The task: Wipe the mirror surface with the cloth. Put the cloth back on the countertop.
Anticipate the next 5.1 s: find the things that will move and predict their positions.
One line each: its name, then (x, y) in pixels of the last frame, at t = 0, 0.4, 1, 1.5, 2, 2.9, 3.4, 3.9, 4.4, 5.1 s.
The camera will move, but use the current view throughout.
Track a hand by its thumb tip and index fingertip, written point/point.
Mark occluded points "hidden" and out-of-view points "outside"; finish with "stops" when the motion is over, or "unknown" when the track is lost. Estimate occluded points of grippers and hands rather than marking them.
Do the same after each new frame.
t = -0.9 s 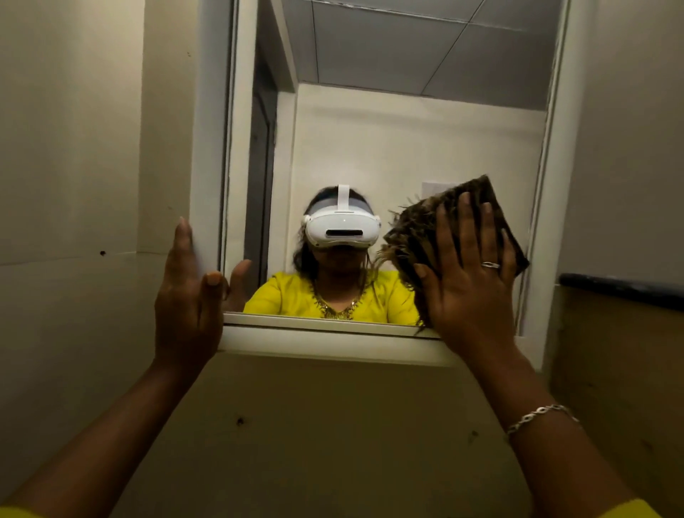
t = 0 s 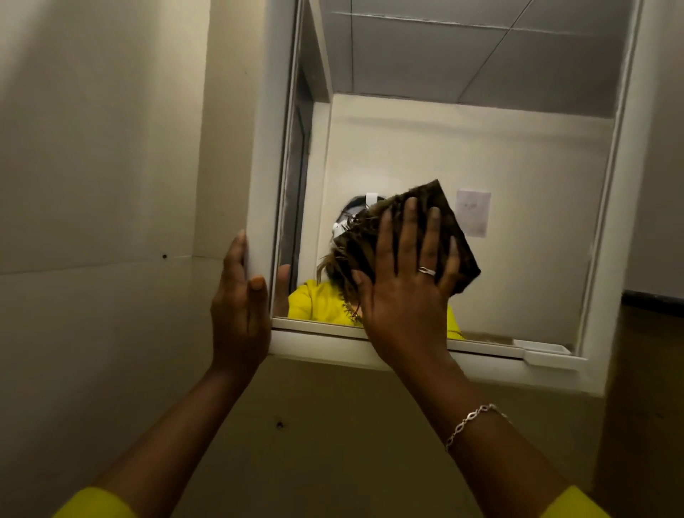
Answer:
dark checkered cloth: (404, 248) (323, 244) (322, 291) (441, 304) (531, 307) (608, 317) (675, 239) outside outside outside
left hand: (259, 269)/(241, 234) (247, 268)/(244, 236) (296, 285)/(261, 233) (438, 354)/(419, 278) (537, 392)/(505, 304) (577, 408)/(555, 320) (590, 408)/(552, 311) outside/(667, 257) outside outside
right hand: (362, 258)/(394, 211) (302, 285)/(290, 230) (334, 332)/(295, 301) (458, 326)/(412, 320) (545, 338)/(501, 329) (633, 358)/(587, 349) outside/(643, 219) outside outside outside

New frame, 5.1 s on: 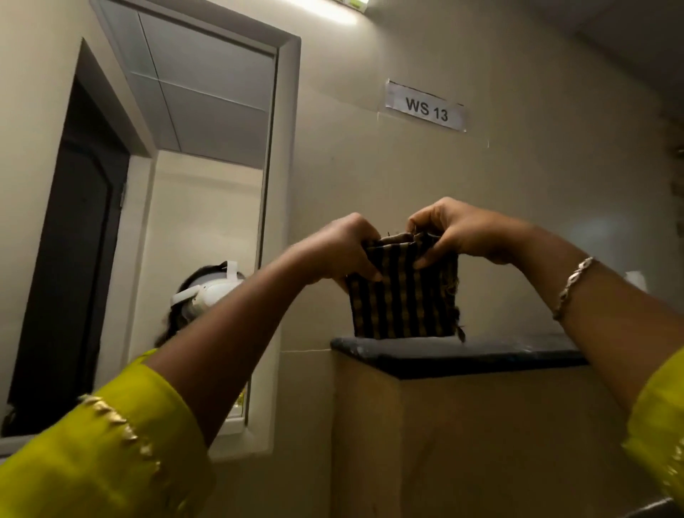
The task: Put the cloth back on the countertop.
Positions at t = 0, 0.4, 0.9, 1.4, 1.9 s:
dark checkered cloth: (404, 288) (410, 321) (440, 334) (448, 346) (441, 347)
left hand: (380, 274)/(383, 267) (393, 301)/(395, 288) (424, 321)/(428, 311) (438, 344)/(421, 337) (419, 363)/(418, 331)
right hand: (415, 266)/(409, 257) (437, 291)/(417, 290) (469, 325)/(442, 319) (489, 338)/(451, 336) (489, 342)/(457, 333)

